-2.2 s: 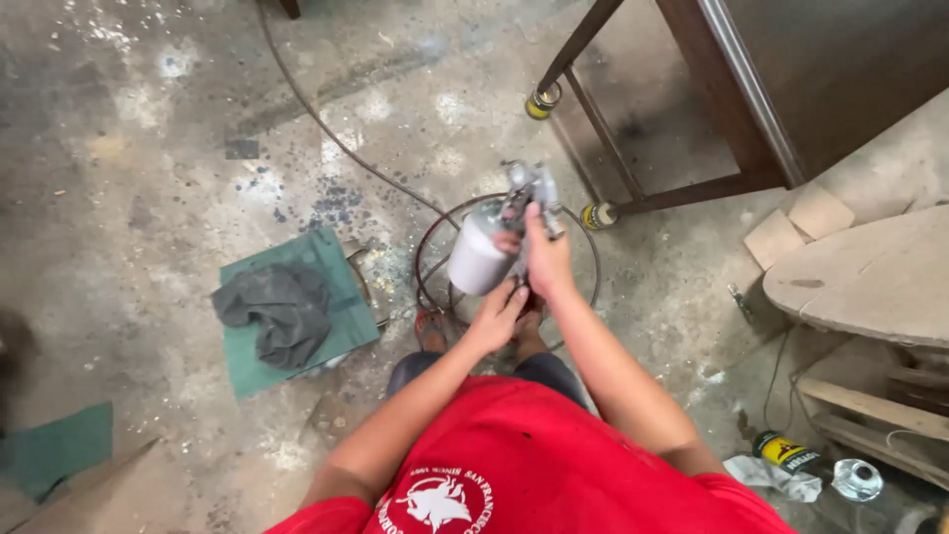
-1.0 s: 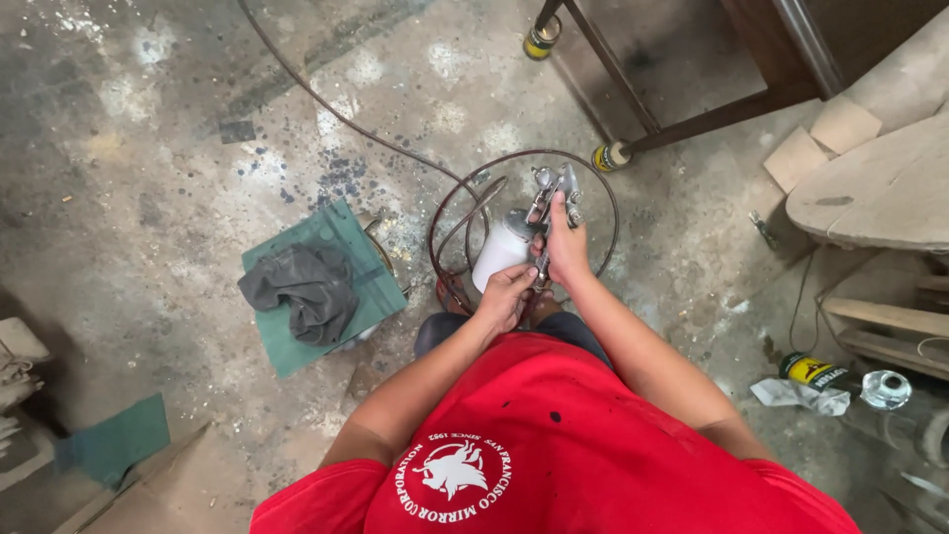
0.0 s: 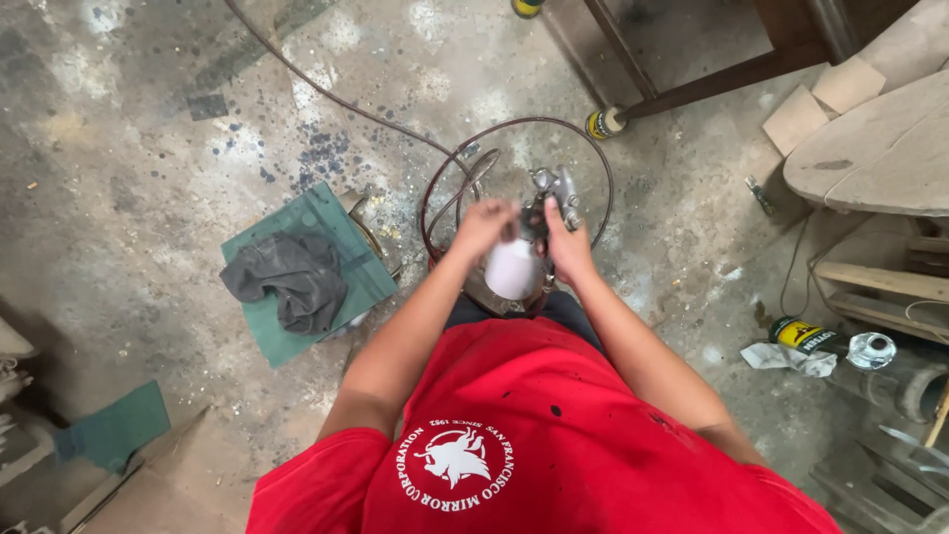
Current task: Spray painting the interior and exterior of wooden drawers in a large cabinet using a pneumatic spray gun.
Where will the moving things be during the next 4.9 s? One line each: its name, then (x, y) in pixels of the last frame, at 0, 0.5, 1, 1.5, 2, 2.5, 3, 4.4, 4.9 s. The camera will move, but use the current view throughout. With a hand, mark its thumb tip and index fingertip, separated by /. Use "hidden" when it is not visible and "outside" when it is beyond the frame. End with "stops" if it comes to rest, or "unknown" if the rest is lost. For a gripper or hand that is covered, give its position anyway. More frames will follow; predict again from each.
metal spray gun with paint cup: (531, 237) (520, 225) (511, 212) (564, 165) outside (727, 11) outside outside outside
dark red air hose: (430, 249) (475, 260) (490, 263) (473, 242) (594, 89) (643, 85) outside outside outside
left hand: (519, 206)/(518, 216) (507, 170)/(496, 186) (479, 156)/(482, 179) (428, 286)/(413, 287) (419, 277)/(408, 276) outside outside outside outside
right hand: (551, 196)/(538, 217) (515, 230)/(519, 218) (510, 212)/(513, 198) (594, 125)/(578, 137) outside outside/(734, 20) outside/(675, 12) outside outside

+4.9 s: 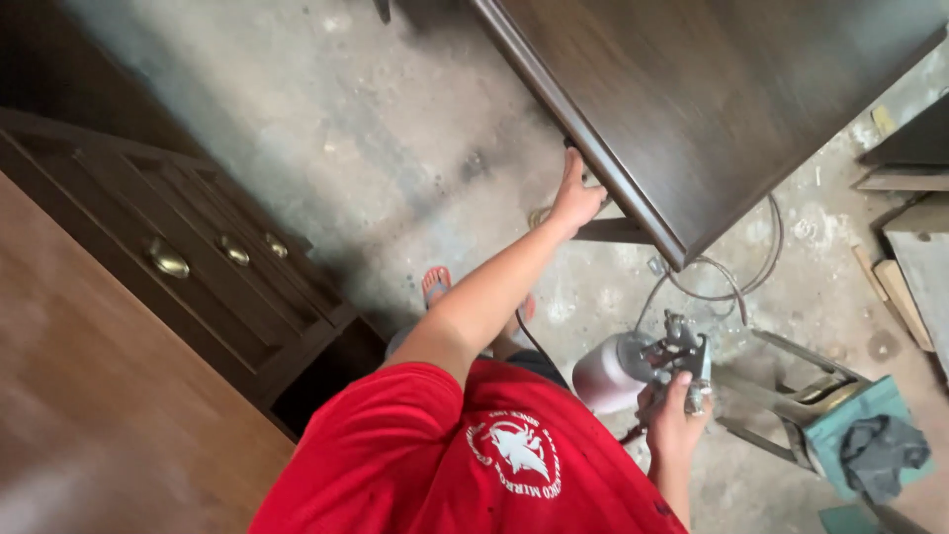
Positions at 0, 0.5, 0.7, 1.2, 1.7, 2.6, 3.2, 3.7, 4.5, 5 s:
metal spray gun with paint cup: (645, 366) (629, 374) (645, 378) (649, 372) (639, 391) (547, 369) (531, 365) (625, 300) (619, 264) (583, 235)
dark red air hose: (537, 344) (532, 353) (548, 363) (556, 375) (571, 389) (557, 310) (540, 320) (602, 391) (628, 392) (562, 355)
dark wooden drawer with knob: (575, 145) (565, 130) (565, 129) (555, 139) (507, 173) (472, 253) (441, 252) stops
left hand: (601, 189)/(570, 150) (554, 140)/(546, 123) (562, 148)/(550, 122) (551, 165)/(536, 139) (463, 207)/(456, 197) (354, 297)/(350, 282) (327, 327)/(306, 306) (574, 362)/(584, 346) (649, 320)/(657, 314) (538, 321)/(546, 310)
right hand: (686, 369)/(660, 380) (664, 374)/(638, 407) (680, 373)/(652, 381) (684, 368)/(661, 373) (658, 376)/(643, 410) (541, 369)/(541, 353) (520, 366)/(525, 350) (616, 269)/(626, 285) (612, 248)/(624, 269) (558, 188)/(590, 215)

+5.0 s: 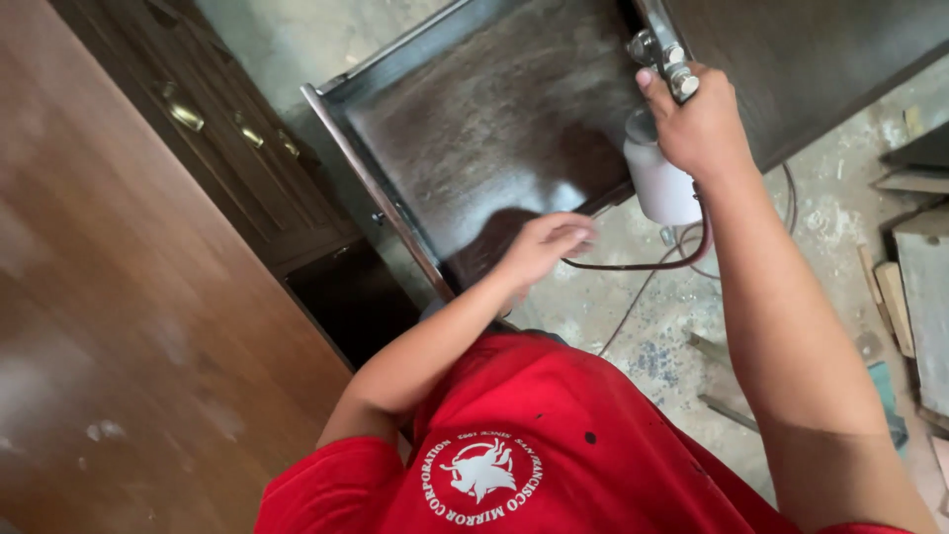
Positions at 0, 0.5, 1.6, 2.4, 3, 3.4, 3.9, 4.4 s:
metal spray gun with paint cup: (660, 131) (579, 154) (652, 235) (641, 283) (622, 323) (557, 253) (531, 153) (477, 55)
dark red air hose: (608, 267) (576, 269) (603, 305) (605, 296) (570, 273) (528, 146) (521, 114) (526, 3)
dark wooden drawer with knob: (482, 133) (482, 133) (482, 133) (522, 130) (606, 64) (625, 41) (624, 53) (624, 53)
left hand: (583, 234)/(592, 225) (468, 240)/(473, 225) (400, 228)/(342, 193) (426, 199)/(388, 185) (593, 108)/(570, 86) (626, 90)/(610, 59) outside outside
right hand: (644, 72)/(673, 107) (544, 125)/(576, 150) (644, 214)/(654, 245) (646, 271)/(645, 281) (620, 305)/(626, 313) (561, 247)/(551, 275) (532, 141)/(537, 158) (475, 49)/(472, 65)

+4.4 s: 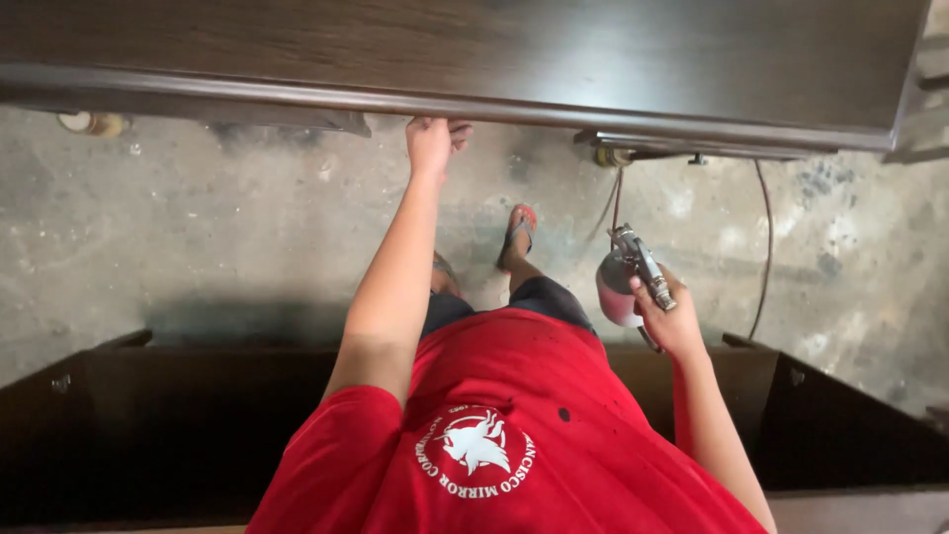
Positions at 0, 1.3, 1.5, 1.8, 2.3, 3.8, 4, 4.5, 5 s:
metal spray gun with paint cup: (632, 276) (616, 299) (615, 303) (632, 291) (658, 275) (615, 211) (606, 219) (583, 223) (587, 308)
dark red air hose: (617, 208) (631, 235) (630, 243) (633, 222) (694, 343) (653, 316) (648, 321) (649, 329) (673, 351)
dark wooden drawer with knob: (452, 117) (460, 115) (447, 122) (429, 131) (422, 155) (437, 279) (438, 277) (429, 277) (444, 286)
left hand: (447, 108)/(457, 116) (451, 79)/(449, 107) (434, 106)/(405, 145) (420, 151)/(411, 156) (426, 211)/(413, 215) (431, 385)/(418, 386) (430, 386)/(418, 387) (429, 384)/(416, 384) (426, 398)/(412, 392)
right hand: (631, 278)/(632, 283) (613, 304)/(609, 289) (612, 307)/(609, 287) (627, 289)/(630, 278) (664, 268)/(663, 273) (599, 187)/(613, 195) (588, 200)/(605, 205) (559, 206)/(586, 215) (568, 310)/(590, 311)

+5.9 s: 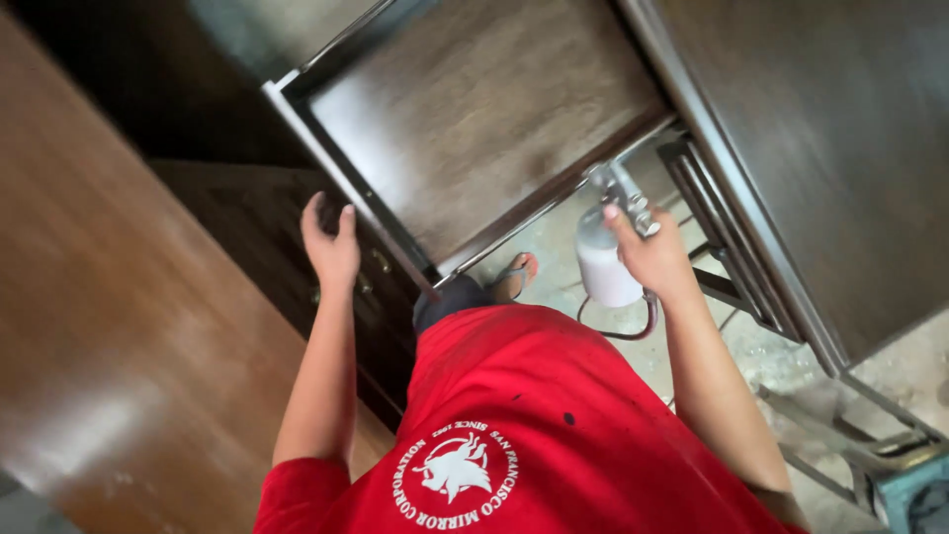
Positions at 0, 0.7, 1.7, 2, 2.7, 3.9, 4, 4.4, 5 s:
metal spray gun with paint cup: (614, 230) (656, 195) (747, 304) (785, 379) (771, 421) (735, 496) (734, 496) (738, 490) (719, 484)
dark red air hose: (601, 332) (600, 309) (627, 340) (632, 354) (626, 353) (674, 413) (673, 414) (674, 418) (642, 444)
left hand: (349, 209)/(319, 194) (408, 179)/(383, 148) (329, 167)/(304, 170) (338, 155)/(299, 164) (543, 216)/(558, 192) (708, 504)/(699, 501) (706, 503)/(698, 499) (712, 503)/(707, 499) outside
right hand: (608, 201)/(618, 235) (678, 169)/(653, 198) (788, 297)/(752, 302) (845, 386)/(801, 390) (829, 458)/(800, 449) outside/(748, 508) (769, 533)/(747, 505) (776, 520)/(753, 497) (731, 490)/(709, 482)

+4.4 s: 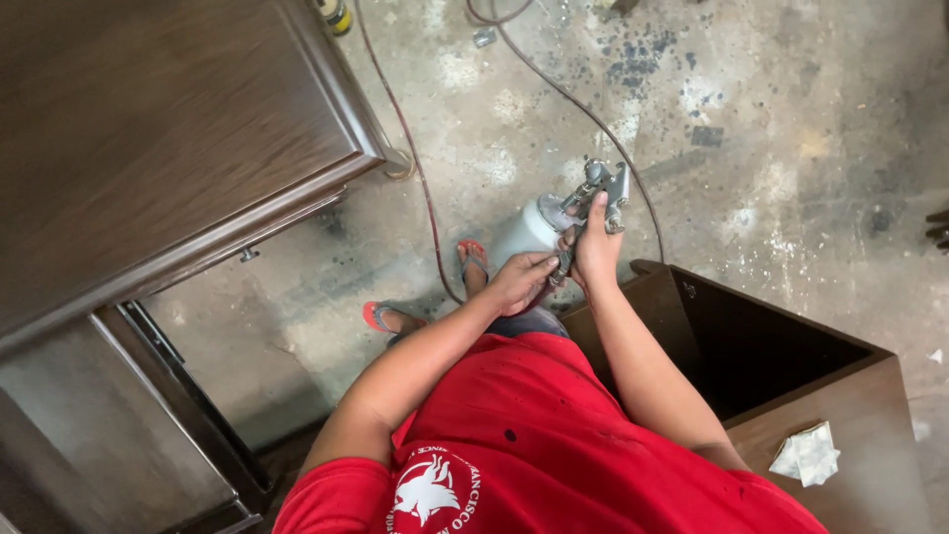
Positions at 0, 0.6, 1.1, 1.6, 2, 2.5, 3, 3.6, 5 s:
metal spray gun with paint cup: (565, 221) (543, 251) (542, 251) (546, 231) (354, 312) (163, 421) (158, 394) (105, 439) (157, 379)
dark red air hose: (449, 291) (490, 315) (490, 317) (449, 304) (382, 382) (282, 471) (287, 441) (261, 479) (298, 438)
dark wooden drawer with knob: (111, 430) (111, 430) (111, 430) (111, 430) (111, 430) (133, 421) (142, 426) (146, 433) (137, 428)
left hand: (568, 259)/(574, 254) (601, 227)/(613, 221) (599, 218)/(615, 206) (449, 308)/(427, 281) (272, 450)/(250, 438) outside/(196, 513) outside/(204, 515) outside/(206, 515) outside/(213, 512)
right hand: (605, 192)/(580, 204) (580, 215)/(561, 240) (577, 210)/(553, 231) (569, 187)/(578, 202) (344, 303)/(354, 313) (133, 424)/(154, 412) (134, 401)/(144, 381) (100, 453)/(103, 432) (156, 390)/(154, 376)

